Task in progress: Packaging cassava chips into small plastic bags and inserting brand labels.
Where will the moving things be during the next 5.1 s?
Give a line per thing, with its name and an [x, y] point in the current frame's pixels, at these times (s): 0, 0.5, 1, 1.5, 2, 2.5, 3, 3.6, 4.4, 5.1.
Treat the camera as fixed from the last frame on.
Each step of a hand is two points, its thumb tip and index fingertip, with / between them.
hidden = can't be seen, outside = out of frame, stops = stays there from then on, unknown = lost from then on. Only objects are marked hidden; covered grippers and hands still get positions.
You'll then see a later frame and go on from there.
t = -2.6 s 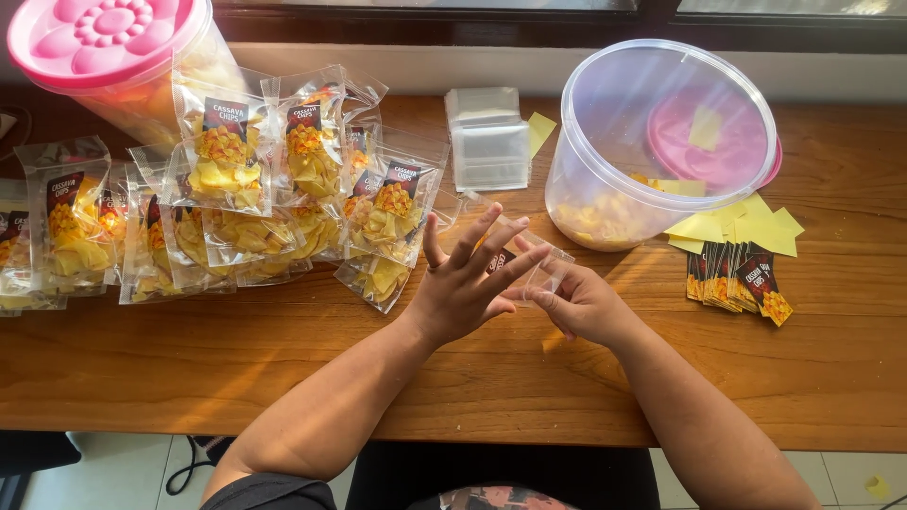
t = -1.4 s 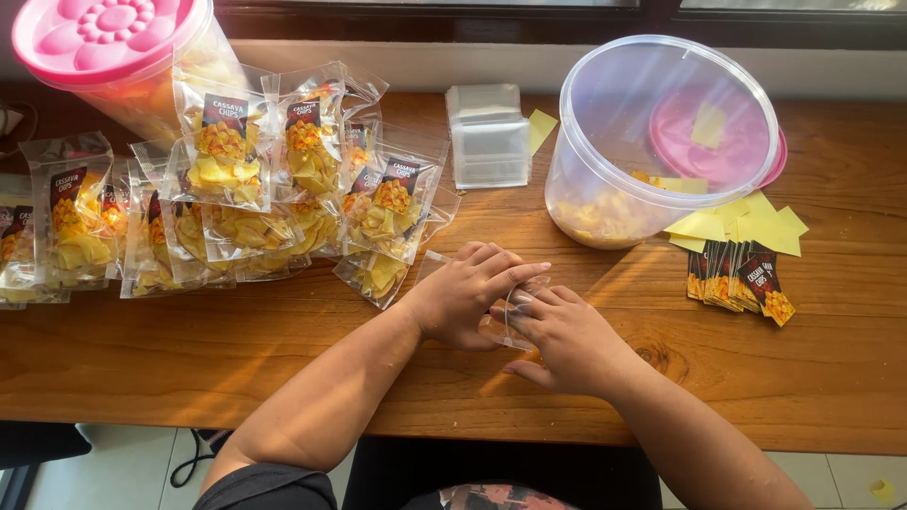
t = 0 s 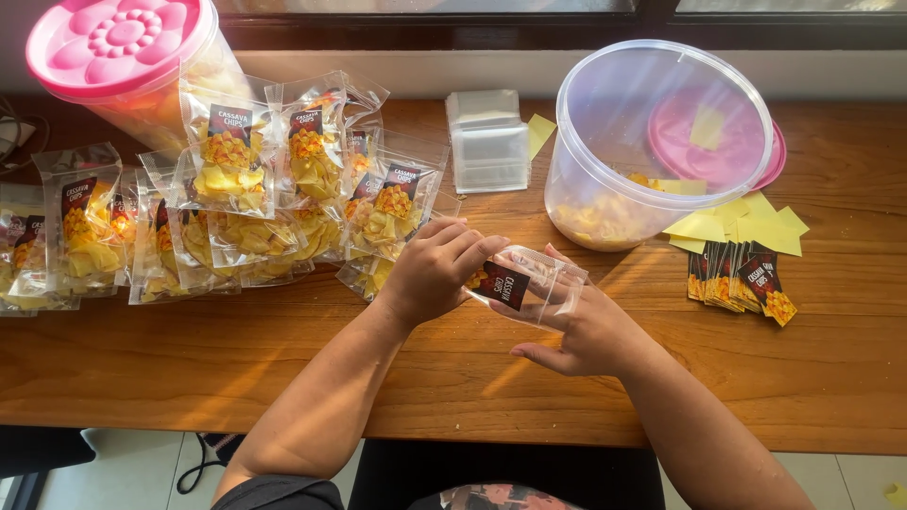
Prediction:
clear plastic bag with chips label: [513, 283] [516, 281] [510, 285] [517, 280] [523, 275] [521, 291] [523, 285] [520, 292] [491, 333] [524, 369]
open clear plastic tub: [652, 147] [652, 147] [652, 147] [652, 147] [652, 147] [652, 147] [652, 147] [652, 147] [628, 192] [651, 237]
left hand: [482, 282]/[502, 240] [470, 300]/[496, 233] [468, 287]/[474, 259] [454, 292]/[493, 225] [465, 285]/[490, 215] [510, 330]/[543, 257] [523, 353]/[540, 254] [534, 328]/[540, 261] [509, 393]/[508, 296] [534, 424]/[556, 342]
right hand: [507, 352]/[493, 311] [509, 350]/[493, 309] [505, 358]/[487, 315] [514, 352]/[501, 316] [515, 337]/[503, 301] [526, 351]/[502, 322] [518, 318]/[504, 311] [520, 328]/[526, 328] [602, 288]/[595, 297] [610, 264]/[636, 201]

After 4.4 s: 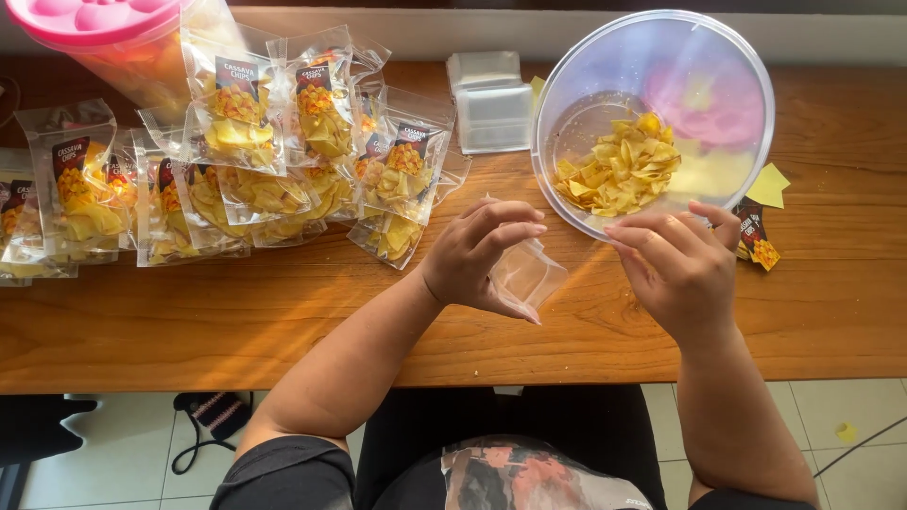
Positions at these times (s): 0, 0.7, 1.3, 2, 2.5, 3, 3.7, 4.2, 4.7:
clear plastic bag with chips label: [522, 269] [549, 305] [546, 301] [543, 296] [541, 292] [536, 269] [518, 244] [509, 218] [499, 218]
open clear plastic tub: [646, 133] [652, 190] [654, 194] [653, 189] [650, 185] [619, 145] [586, 146] [571, 151] [571, 151]
handful of yellow cassava chips: hidden hidden hidden hidden [598, 203] [601, 186] [602, 160] [595, 134] [543, 172]
left hand: [538, 325]/[538, 232] [559, 356]/[580, 277] [560, 350]/[577, 267] [558, 349]/[566, 263] [560, 349]/[568, 256] [558, 333]/[558, 224] [548, 301]/[526, 196] [545, 249]/[505, 178] [547, 242]/[493, 170]
right hand: [621, 227]/[615, 235] [614, 216]/[639, 154] [596, 238]/[609, 174] [598, 226]/[596, 186] [601, 235]/[596, 198] [605, 203]/[603, 158] [611, 182]/[601, 141] [607, 164]/[582, 118] [547, 210]/[537, 154]

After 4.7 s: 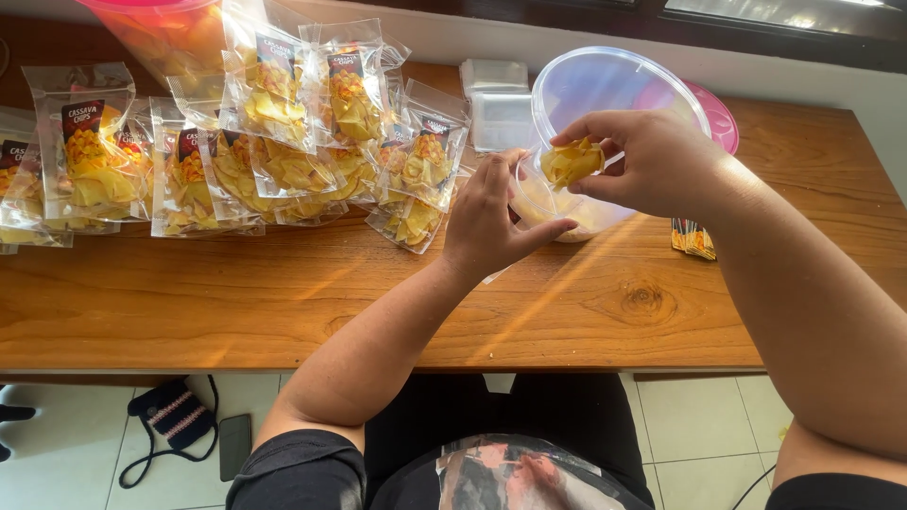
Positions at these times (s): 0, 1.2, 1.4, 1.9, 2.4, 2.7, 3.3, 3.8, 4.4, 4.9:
clear plastic bag with chips label: [527, 203] [554, 230] [572, 280] [569, 287] [567, 287] [567, 282] [551, 236] [554, 227] [539, 204] [532, 202]
open clear plastic tub: [607, 142] [615, 148] [647, 184] [635, 183] [634, 180] [636, 179] [627, 144] [640, 126] [649, 128] [649, 128]
handful of yellow cassava chips: hidden hidden hidden hidden hidden hidden [604, 176] [624, 143] [644, 119] [551, 189]
left hand: [572, 225]/[524, 158] [588, 293]/[577, 192] [584, 337]/[604, 244] [579, 341]/[597, 256] [577, 342]/[595, 255] [573, 340]/[592, 251] [574, 289]/[571, 196] [572, 279]/[569, 188] [573, 243]/[542, 167] [569, 230]/[526, 161]
right hand: [574, 196]/[566, 146] [593, 207]/[589, 190] [583, 249]/[572, 217] [583, 231]/[563, 180] [581, 230]/[570, 190] [583, 227]/[572, 193] [600, 194]/[599, 162] [627, 163]/[622, 131] [644, 117]/[657, 92] [566, 184]/[571, 166]

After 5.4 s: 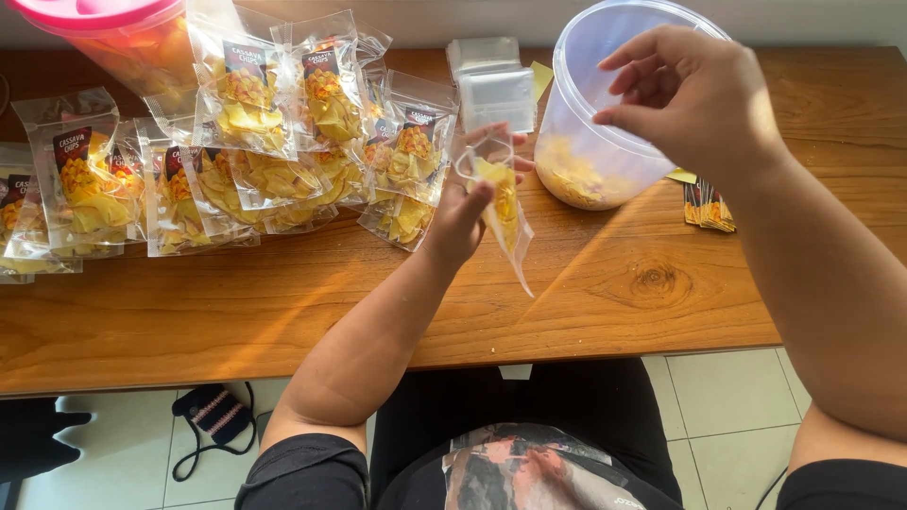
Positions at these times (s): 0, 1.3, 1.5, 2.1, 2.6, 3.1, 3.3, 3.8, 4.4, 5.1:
clear plastic bag with chips label: [499, 205] [557, 276] [557, 275] [555, 272] [551, 260] [550, 241] [540, 218] [531, 189] [591, 124] [603, 107]
open clear plastic tub: [624, 105] [668, 185] [663, 180] [661, 179] [658, 165] [613, 144] [633, 128] stops
handful of yellow cassava chips: hidden hidden hidden hidden [586, 154] [612, 131] [611, 104] [583, 123] [631, 85] [624, 87]
left hand: [495, 181]/[507, 136] [578, 327]/[594, 246] [576, 325]/[595, 246] [578, 321]/[591, 242] [572, 308]/[578, 225] [576, 299]/[569, 196] [579, 265]/[549, 171] [593, 205]/[529, 129] [640, 154]/[585, 73] [649, 145]/[604, 63]
right hand: [594, 121]/[605, 74] [578, 198]/[589, 136] [556, 185]/[577, 139] [561, 199]/[569, 163] [586, 178]/[590, 157] [617, 155]/[612, 132] [612, 127]/[611, 101] [586, 151]/[584, 119] [646, 89]/[630, 113] [639, 82]/[648, 78]

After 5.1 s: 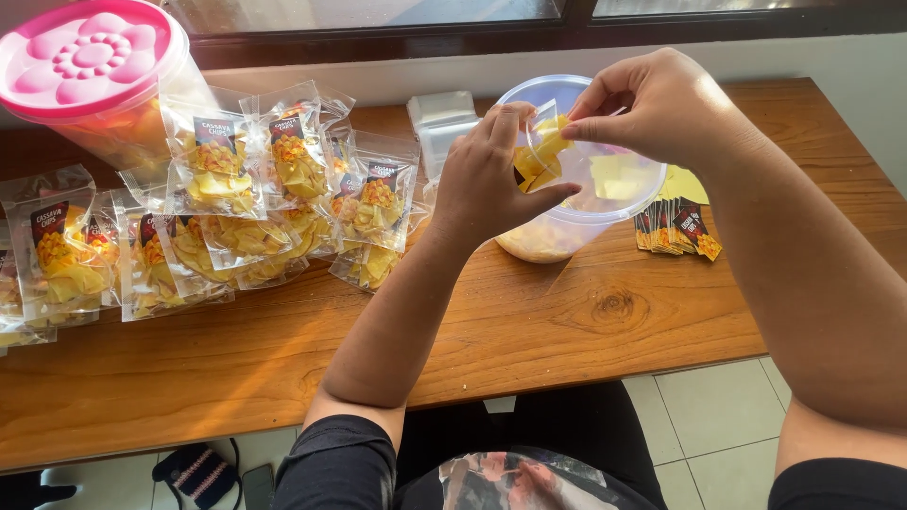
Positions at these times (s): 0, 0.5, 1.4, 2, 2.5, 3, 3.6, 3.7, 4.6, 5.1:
clear plastic bag with chips label: [536, 156] [521, 169] [456, 164] [463, 167] [438, 209] [457, 195] [484, 201] [475, 215] [464, 212] [474, 184]
handful of yellow cassava chips: [550, 139] [524, 166] [448, 133] hidden hidden hidden hidden hidden hidden hidden
left hand: [579, 186]/[533, 118] [576, 190]/[533, 132] [478, 116]/[451, 84] [480, 191]/[468, 104] [481, 232]/[399, 173] [488, 218]/[429, 154] [490, 240]/[468, 161] [478, 211]/[450, 166] [493, 221]/[448, 156] [485, 216]/[464, 188]
right hand: [562, 134]/[570, 130] [556, 133]/[541, 144] [502, 199]/[519, 165] [453, 250]/[502, 147] [464, 236]/[463, 191] [475, 230]/[480, 195] [469, 257]/[483, 176] [478, 246]/[496, 173] [500, 205]/[506, 203] [490, 210]/[495, 203]

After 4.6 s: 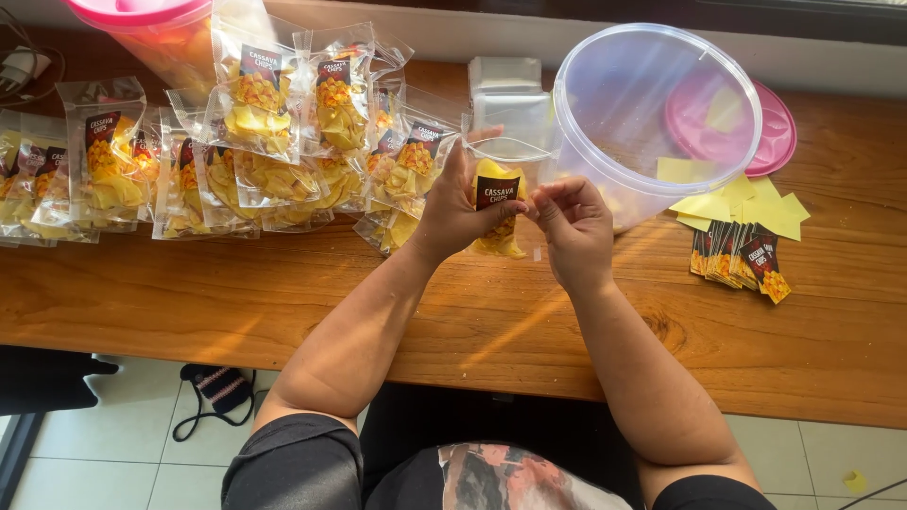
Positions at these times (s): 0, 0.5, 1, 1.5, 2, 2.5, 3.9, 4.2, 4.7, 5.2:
clear plastic bag with chips label: [500, 195] [518, 167] [501, 181] [528, 208] [490, 210] [494, 206] [528, 265] [525, 258] [512, 234] [510, 231]
open clear plastic tub: [646, 127] [646, 127] [646, 127] [646, 127] [646, 127] [646, 127] [652, 169] [650, 164] [640, 151] [633, 155]
handful of yellow cassava chips: hidden hidden hidden hidden hidden hidden hidden [583, 182] [587, 175] [617, 153]
left hand: [529, 211]/[495, 131] [522, 205]/[506, 169] [521, 206]/[483, 150] [536, 252]/[525, 159] [484, 212]/[518, 146] [526, 244]/[507, 177] [554, 298]/[558, 233] [552, 296]/[550, 224] [541, 274]/[531, 198] [538, 262]/[529, 193]
right hand: [541, 195]/[549, 194] [529, 198]/[537, 191] [513, 215]/[527, 207] [498, 262]/[490, 206] [511, 231]/[531, 149] [663, 162]/[665, 143] [579, 187]/[595, 159] [583, 196]/[586, 179] [589, 191]/[596, 167] [613, 166]/[620, 150]

